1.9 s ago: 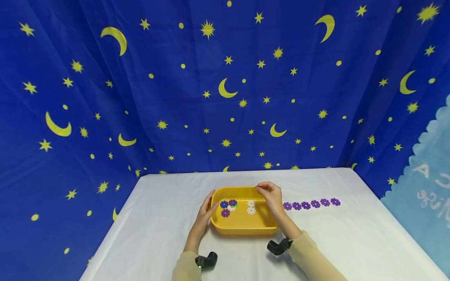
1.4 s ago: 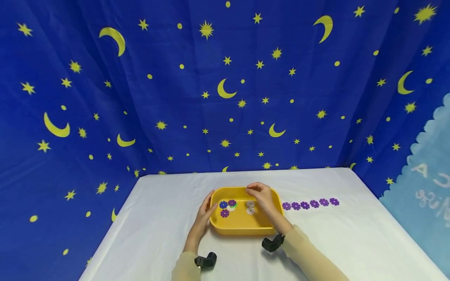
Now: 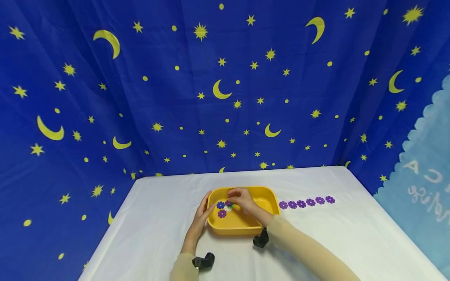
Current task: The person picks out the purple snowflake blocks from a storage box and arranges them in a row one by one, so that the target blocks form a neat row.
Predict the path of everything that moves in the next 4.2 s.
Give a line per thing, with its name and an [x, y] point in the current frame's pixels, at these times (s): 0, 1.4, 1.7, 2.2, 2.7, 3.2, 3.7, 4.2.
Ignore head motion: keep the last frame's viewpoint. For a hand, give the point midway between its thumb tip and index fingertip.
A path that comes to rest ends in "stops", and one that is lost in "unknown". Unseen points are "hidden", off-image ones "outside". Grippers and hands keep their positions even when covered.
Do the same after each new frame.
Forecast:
purple snowflake block: [229, 203] [227, 205] [228, 205] [226, 202] [227, 196] [235, 192] [247, 190] [260, 187]
right hand: [226, 197] [225, 205] [224, 206] [224, 203] [225, 196] [233, 192] [246, 191] [259, 188]

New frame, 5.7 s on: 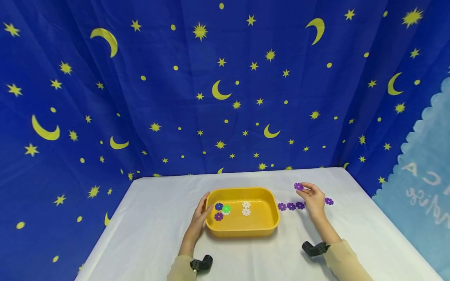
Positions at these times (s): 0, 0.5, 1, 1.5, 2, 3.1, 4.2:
purple snowflake block: [299, 186] [314, 188] [327, 191] [335, 194] [337, 197] stops
right hand: [298, 187] [314, 188] [328, 192] [335, 195] [338, 198] [340, 198] [309, 188]

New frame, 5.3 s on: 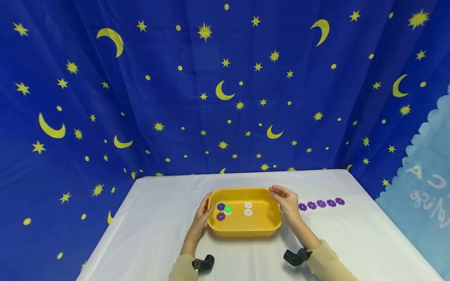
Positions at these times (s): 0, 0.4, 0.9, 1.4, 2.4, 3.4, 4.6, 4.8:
purple snowflake block: [221, 217] [221, 217] [221, 217] [221, 217] [221, 217] [221, 216] [224, 204] [227, 203]
right hand: [270, 190] [259, 189] [242, 191] [228, 197] [218, 210] [217, 216] [221, 203] [223, 202]

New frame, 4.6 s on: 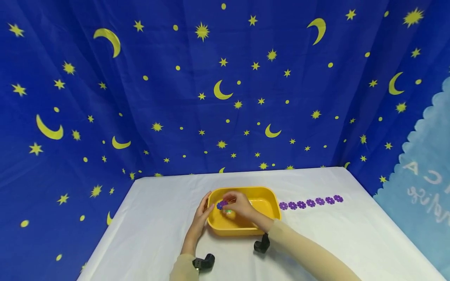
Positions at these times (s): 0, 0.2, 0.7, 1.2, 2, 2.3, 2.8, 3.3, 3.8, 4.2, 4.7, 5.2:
purple snowflake block: [224, 204] [226, 202] [233, 201] [244, 200] [260, 197] [265, 196] [282, 191] [294, 190] [304, 189] [314, 188] [325, 187] [336, 188]
right hand: [221, 203] [223, 202] [230, 201] [241, 198] [257, 196] [262, 196] [280, 191] [292, 190] [303, 188] [312, 187] [324, 188] [335, 190]

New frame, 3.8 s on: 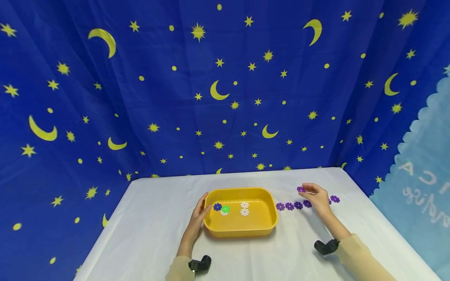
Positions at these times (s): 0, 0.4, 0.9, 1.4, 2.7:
purple snowflake block: [301, 190] [310, 189] [321, 188] [332, 189] [345, 196]
right hand: [300, 189] [309, 188] [321, 188] [331, 190] [346, 197]

